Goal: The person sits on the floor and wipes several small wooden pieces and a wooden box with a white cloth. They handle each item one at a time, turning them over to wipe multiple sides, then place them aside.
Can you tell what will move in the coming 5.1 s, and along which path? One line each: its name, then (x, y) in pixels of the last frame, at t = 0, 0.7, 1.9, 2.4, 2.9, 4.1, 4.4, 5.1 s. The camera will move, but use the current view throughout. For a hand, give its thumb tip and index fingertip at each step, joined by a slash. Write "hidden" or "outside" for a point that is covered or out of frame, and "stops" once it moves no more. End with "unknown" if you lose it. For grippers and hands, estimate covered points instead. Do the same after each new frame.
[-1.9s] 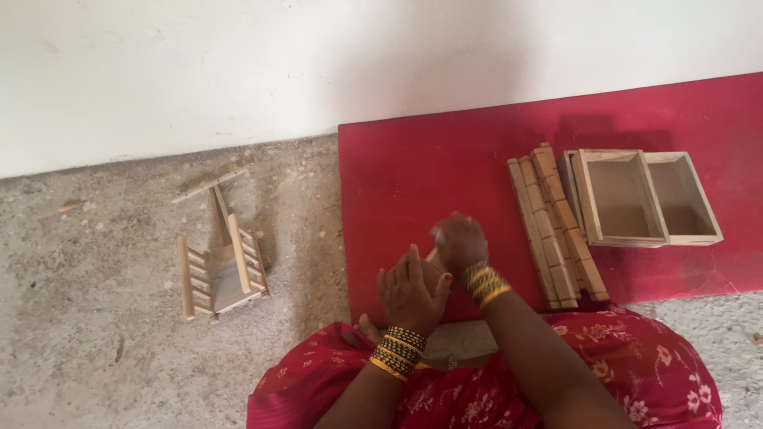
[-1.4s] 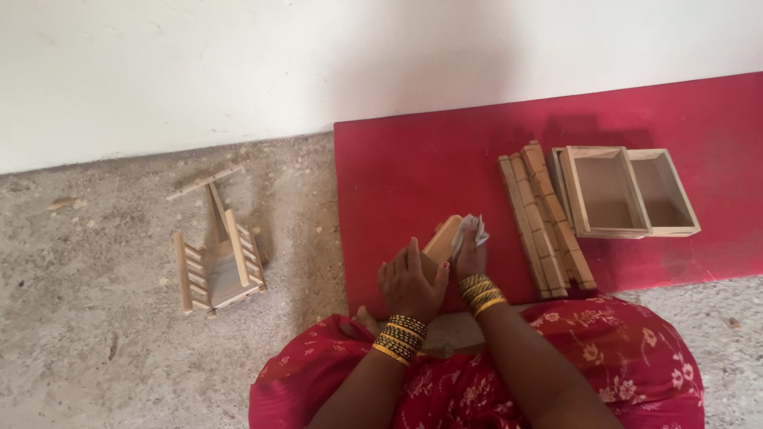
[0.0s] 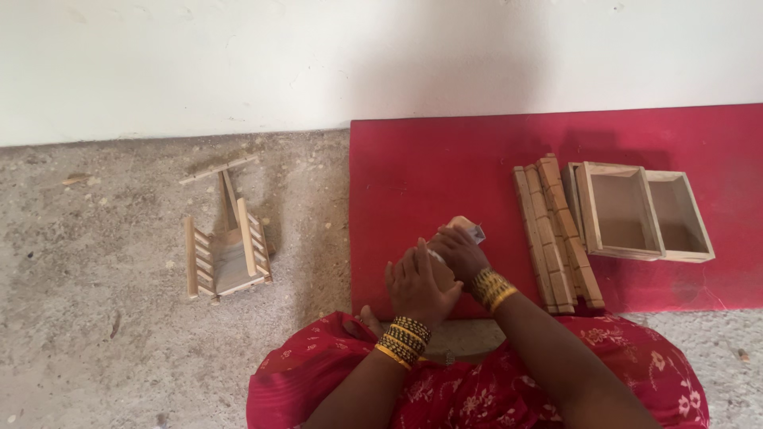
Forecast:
white cloth: (472, 235) (484, 240) (491, 277) (489, 280) (470, 283) (575, 249) (568, 254) (474, 266)
wooden toy truck body: (444, 262) (446, 253) (296, 217) (256, 218) (249, 223) (252, 243) stops
grooved wooden stick: (571, 231) (571, 231) (571, 231) (571, 231) (571, 231) (571, 231) (568, 233) (415, 270)
left hand: (459, 285)/(419, 238) (460, 281)/(422, 237) (334, 219)/(283, 208) (284, 202)/(234, 206) (276, 227)/(217, 213) (378, 266)/(357, 248) (385, 264)/(363, 244) (342, 220)/(367, 221)
right hand: (427, 265)/(424, 245) (469, 227)/(464, 232) (483, 281)/(482, 257) (480, 280)/(482, 265) (459, 286)/(473, 264) (573, 241)/(579, 245) (556, 257)/(571, 257) (475, 277)/(479, 275)

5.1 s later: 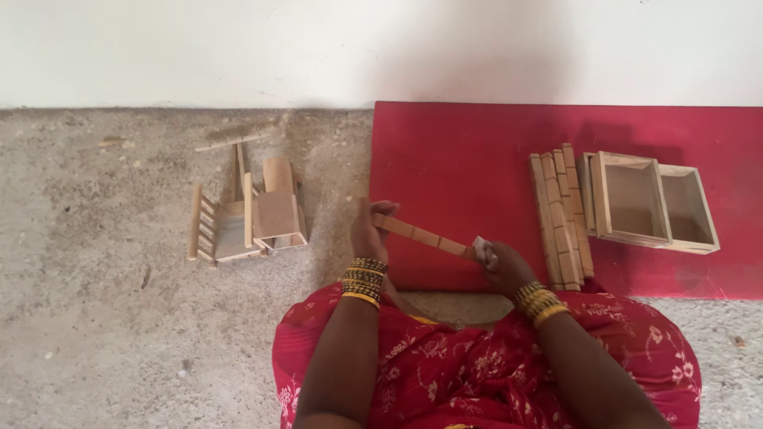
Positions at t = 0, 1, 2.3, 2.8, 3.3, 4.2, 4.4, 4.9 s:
white cloth: (483, 250) (469, 255) (477, 265) (424, 261) (405, 255) (414, 265) (459, 275) (412, 258)
grooved wooden stick: (432, 240) (450, 249) (445, 260) (444, 269) (452, 272) (447, 279) (429, 268) (437, 263)
left hand: (361, 195)/(384, 198) (401, 220)/(409, 194) (392, 209)/(395, 195) (373, 215)/(391, 200) (401, 225)/(413, 207) (387, 221)/(405, 214) (374, 213)/(376, 204) (369, 211)/(389, 208)
right hand: (483, 261)/(488, 259) (446, 265)/(459, 254) (458, 282)/(470, 262) (412, 272)/(423, 249) (396, 267)/(403, 250) (408, 274)/(411, 260) (443, 285)/(452, 280) (411, 259)/(415, 250)

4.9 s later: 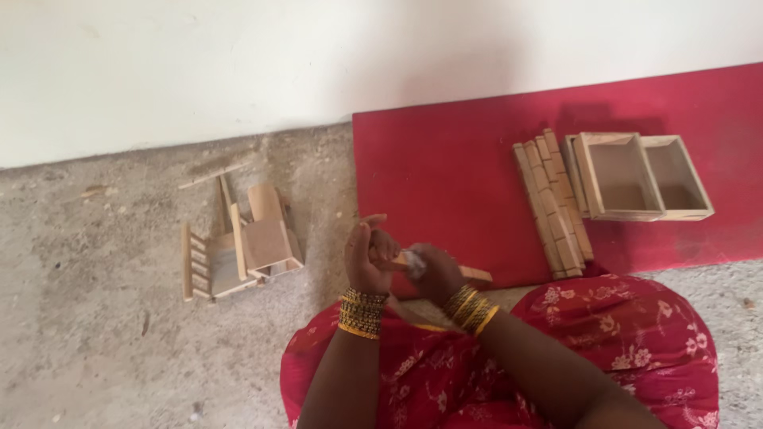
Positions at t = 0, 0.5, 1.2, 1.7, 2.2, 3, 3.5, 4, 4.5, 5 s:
white cloth: (412, 263) (448, 256) (506, 243) (547, 234) (522, 240) (426, 238) (451, 246) (406, 242) (462, 258) (435, 254)
grooved wooden stick: (436, 267) (403, 226) (304, 243) stops
grooved wooden stick: (536, 211) (536, 211) (536, 211) (534, 207) (520, 215) (425, 240) (422, 245) (433, 254) (429, 255) (437, 260)
left hand: (361, 224)/(381, 218) (340, 218)/(334, 223) (346, 210)/(343, 208) (338, 216)/(345, 220) (344, 215)/(351, 218) (347, 207)/(363, 191) (342, 212)/(355, 202) (359, 212)/(380, 204) (348, 212)/(363, 209) (353, 214)/(369, 212)
right hand: (411, 265)/(414, 255) (436, 272)/(447, 263) (352, 272)/(353, 241) (543, 234)/(546, 234) (510, 252)/(526, 248) (410, 254)/(418, 229) (443, 246)/(447, 238) (406, 251)/(401, 229) (463, 233)/(454, 248) (433, 251)/(438, 253)

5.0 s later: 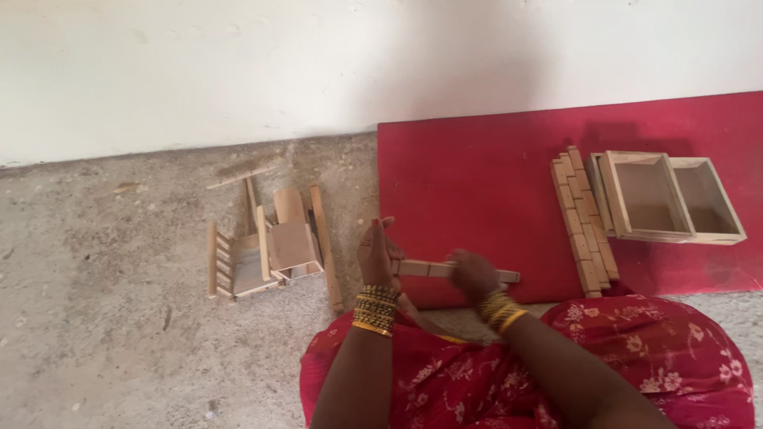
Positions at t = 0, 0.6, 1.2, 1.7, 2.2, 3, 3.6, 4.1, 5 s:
white cloth: (452, 266) (418, 275) (477, 265) (514, 256) (550, 247) (520, 256) (480, 255) (440, 251) (479, 259)
grooved wooden stick: (457, 272) (458, 279) (430, 243) (389, 245) (343, 247) stops
grooved wooden stick: (577, 226) (577, 226) (577, 226) (577, 226) (577, 226) (496, 223) (457, 253) (463, 259) (457, 261)
left hand: (374, 221)/(389, 221) (376, 221)/(396, 220) (372, 219)/(366, 215) (368, 218)/(362, 214) (366, 221)/(367, 216) (385, 229)/(383, 227) (382, 220)/(396, 209) (381, 229)/(384, 211) (380, 227)/(388, 219)
right hand: (451, 263)/(456, 265) (412, 276)/(417, 265) (468, 276)/(473, 263) (342, 252)/(343, 241) (547, 245)/(551, 247) (514, 257)/(517, 250) (477, 247)/(480, 237) (435, 249)/(435, 237) (477, 239)/(475, 250)

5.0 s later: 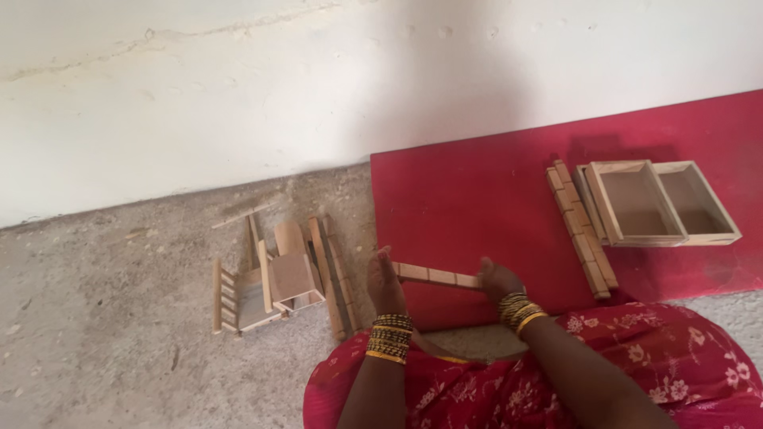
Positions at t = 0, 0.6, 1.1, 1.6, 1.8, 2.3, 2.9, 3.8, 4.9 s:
white cloth: (482, 278) (485, 288) (468, 289) (475, 291) (478, 291) (440, 290) hidden hidden (471, 301)
grooved wooden stick: (451, 279) (454, 287) (460, 291) (454, 295) (446, 291) (460, 296) (460, 283) (455, 287) (462, 290)
left hand: (379, 253)/(387, 244) (389, 254)/(395, 239) (387, 260)/(390, 244) (405, 260)/(409, 244) (380, 255)/(388, 249) (379, 255)/(394, 245) (392, 245)/(406, 239) (381, 251)/(393, 251) (385, 255)/(398, 256)
right hand: (478, 258)/(477, 269) (486, 261)/(481, 277) (466, 276)/(470, 278) (438, 296)/(439, 282) (471, 279)/(475, 275) (437, 278)/(441, 268) (442, 265)/(443, 257) (459, 281)/(465, 263) (418, 275)/(422, 285)

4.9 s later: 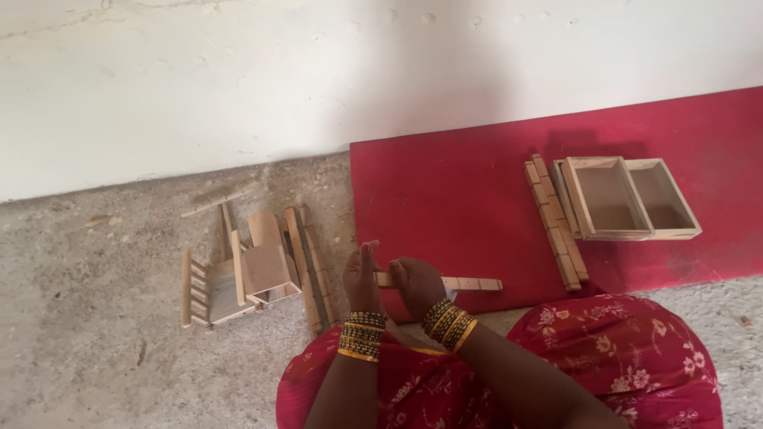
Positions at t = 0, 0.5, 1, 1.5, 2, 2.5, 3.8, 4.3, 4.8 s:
white cloth: (448, 292) hidden hidden hidden (457, 293) hidden (463, 284) (425, 277) (367, 271)
grooved wooden stick: (439, 282) (437, 279) (435, 282) (439, 285) (443, 289) (445, 288) (420, 281) (375, 257) (345, 251)
left hand: (364, 246)/(377, 247) (362, 242)/(373, 247) (349, 245)/(361, 251) (367, 249)/(370, 239) (373, 249)/(380, 239) (369, 239)/(386, 237) (338, 245)/(352, 243) (285, 263)/(303, 261) (282, 259)/(299, 264)
right hand: (396, 266)/(401, 276) (438, 261)/(440, 261) (449, 271)/(451, 261) (430, 274)/(429, 267) (404, 265)/(406, 260) (427, 273)/(434, 258) (464, 263)/(464, 275) (410, 291)/(414, 277) (356, 279)/(358, 261)

